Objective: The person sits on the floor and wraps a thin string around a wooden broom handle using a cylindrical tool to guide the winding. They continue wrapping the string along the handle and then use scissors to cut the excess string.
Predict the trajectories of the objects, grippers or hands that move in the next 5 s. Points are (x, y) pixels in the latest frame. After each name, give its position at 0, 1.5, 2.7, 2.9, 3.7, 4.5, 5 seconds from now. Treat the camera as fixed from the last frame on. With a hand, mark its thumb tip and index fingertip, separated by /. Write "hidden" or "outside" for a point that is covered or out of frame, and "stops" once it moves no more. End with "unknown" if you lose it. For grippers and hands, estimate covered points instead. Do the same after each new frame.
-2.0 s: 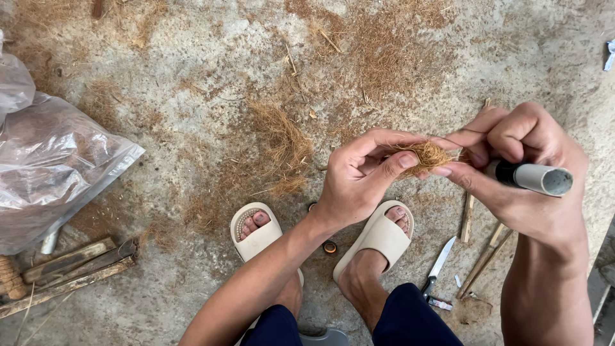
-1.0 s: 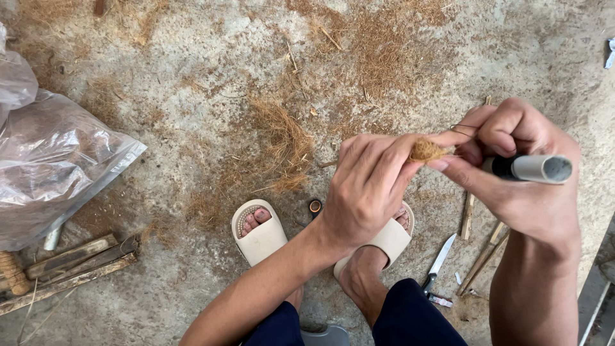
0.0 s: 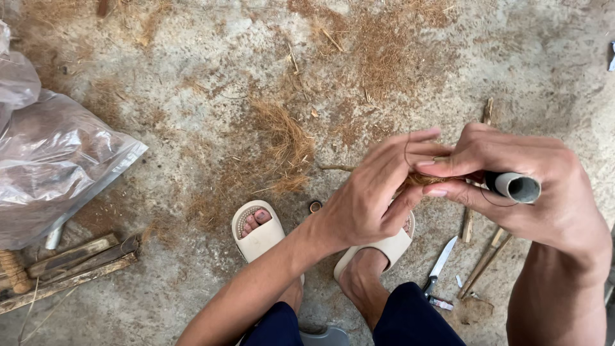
wooden stick wrapped with coconut fiber: (419, 177) (416, 170) (425, 180) (425, 181) (417, 173) (461, 199) (431, 152)
white tube spool of black thread: (509, 185) (471, 221) (463, 221) (461, 219) (518, 191) (496, 82) (501, 269)
left hand: (433, 189)/(430, 169) (421, 182)/(426, 160) (428, 192)/(432, 169) (423, 203)/(433, 171) (408, 186)/(425, 165) (462, 210)/(463, 199) (426, 164)/(438, 145)
right hand: (441, 198)/(436, 173) (434, 211)/(437, 206) (434, 194)/(451, 203) (431, 190)/(449, 198) (493, 175)/(487, 202) (453, 103)/(472, 143) (458, 247)/(464, 265)

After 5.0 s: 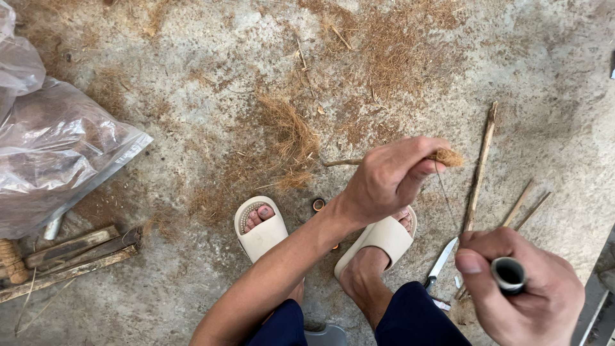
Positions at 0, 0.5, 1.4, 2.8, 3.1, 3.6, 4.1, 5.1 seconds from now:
wooden stick wrapped with coconut fiber: (442, 157) (462, 178) (458, 152) (456, 140) (457, 116) (467, 172) (407, 151) (303, 204)
white tube spool of black thread: (508, 276) (502, 123) (454, 230) (443, 257) (540, 218) (500, 122) (399, 217) (413, 130)
left hand: (437, 168)/(449, 150) (455, 185)/(463, 172) (450, 162)/(464, 149) (442, 145)/(453, 126) (438, 126)/(452, 117) (450, 175)/(457, 196) (401, 160)/(398, 169) (425, 195)/(414, 198)
right hand: (466, 252)/(471, 271) (471, 129)/(488, 158) (429, 205)/(445, 214) (425, 207)/(448, 198) (539, 211)/(507, 240) (496, 126)/(500, 153) (398, 216)/(416, 217) (414, 137)/(409, 139)

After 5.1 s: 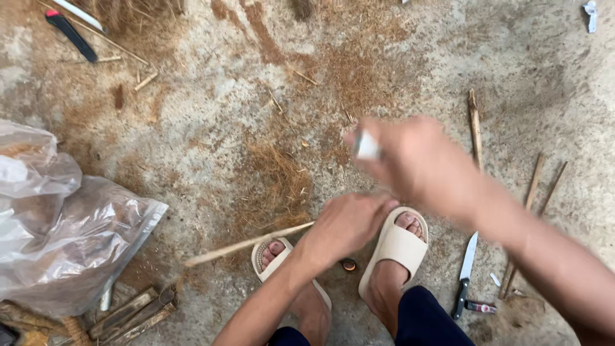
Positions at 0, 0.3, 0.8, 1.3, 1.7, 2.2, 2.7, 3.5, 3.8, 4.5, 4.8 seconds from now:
wooden stick wrapped with coconut fiber: (293, 231) (355, 151) (401, 241) (374, 161) (361, 167) (417, 231) (374, 157) (412, 229) (394, 184) (389, 196) (394, 177)
white tube spool of black thread: (366, 146) (388, 262) (419, 180) (358, 271) (469, 214) (394, 134) (418, 248) (416, 173) (384, 223) (431, 190) (443, 176)
left hand: (401, 200)/(396, 205) (350, 152)/(356, 162) (385, 243)/(392, 253) (362, 166)/(368, 177) (350, 164)/(365, 181) (397, 234)/(398, 244) (365, 166)/(383, 166) (387, 232)/(389, 229) (381, 194)/(377, 182) (370, 189)/(377, 200) (380, 180)/(392, 183)
right hand: (367, 152)/(366, 154) (380, 232)/(400, 244) (418, 179)/(427, 202) (341, 239)/(369, 251) (452, 203)/(440, 225) (371, 139)/(403, 158) (392, 216)/(407, 229) (400, 193)/(410, 196) (372, 212)/(393, 214) (403, 193)/(395, 190) (411, 176)/(404, 168)

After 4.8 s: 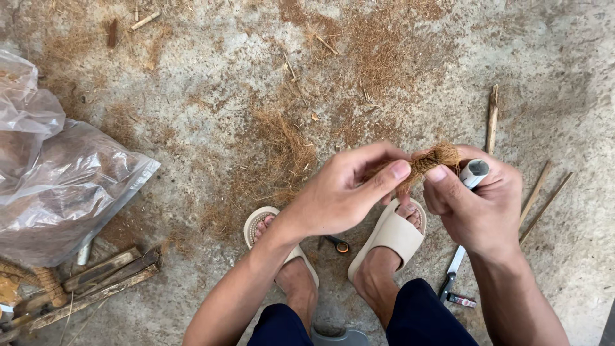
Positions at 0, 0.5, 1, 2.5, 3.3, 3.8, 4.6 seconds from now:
wooden stick wrapped with coconut fiber: (418, 169) (432, 235) (392, 173) (403, 163) (383, 173) (395, 170) (389, 189)
white tube spool of black thread: (473, 174) (433, 173) (405, 215) (448, 173) (441, 158) (455, 158) (459, 171)
left hand: (405, 173)/(414, 176) (420, 245)/(418, 227) (375, 191)/(367, 170) (383, 174)/(389, 154) (396, 197)/(386, 150) (390, 167)/(392, 159) (387, 172)/(405, 187)
right hand: (436, 169)/(428, 159) (420, 179)/(424, 192) (388, 208)/(407, 200) (409, 172)/(410, 169) (408, 158)/(410, 163) (421, 157)/(422, 164) (423, 175)/(427, 173)

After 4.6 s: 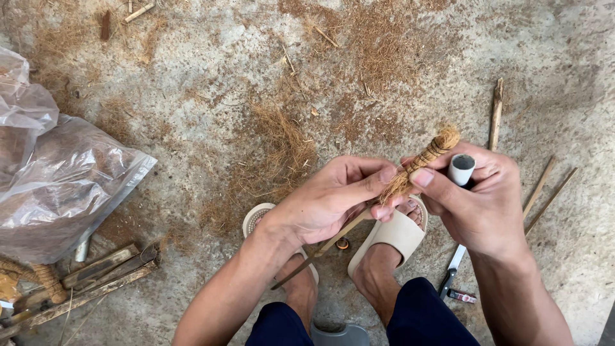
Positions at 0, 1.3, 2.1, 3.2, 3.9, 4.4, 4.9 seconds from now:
wooden stick wrapped with coconut fiber: (389, 190) (402, 180) (278, 327) hidden outside outside outside
white tube spool of black thread: (460, 171) (450, 170) (560, 300) outside outside outside outside
left hand: (386, 173)/(405, 188) (401, 197)/(406, 198) outside unknown
right hand: (423, 175)/(428, 173) (435, 173)/(438, 172) (496, 334)/(518, 306) outside outside outside outside

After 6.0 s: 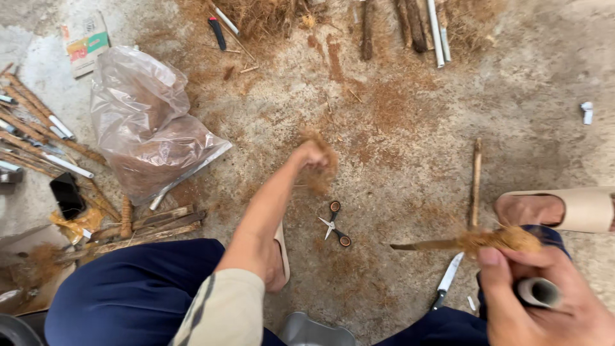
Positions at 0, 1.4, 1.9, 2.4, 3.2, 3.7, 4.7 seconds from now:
wooden stick wrapped with coconut fiber: (466, 242) hidden hidden hidden (371, 230) (452, 219) (419, 200)
white tube spool of black thread: (538, 292) hidden hidden hidden (420, 231) (484, 201) (460, 187)
tuft of loose coconut fiber: (322, 161) (268, 145) (272, 141) (272, 121) (367, 216) (300, 153) (310, 154)
left hand: (330, 161)/(323, 151) (258, 159)/(265, 154) (268, 141)/(276, 140) (273, 131)/(275, 138) (361, 214)/(345, 216) (295, 138)/(298, 152) (318, 137)/(331, 140)

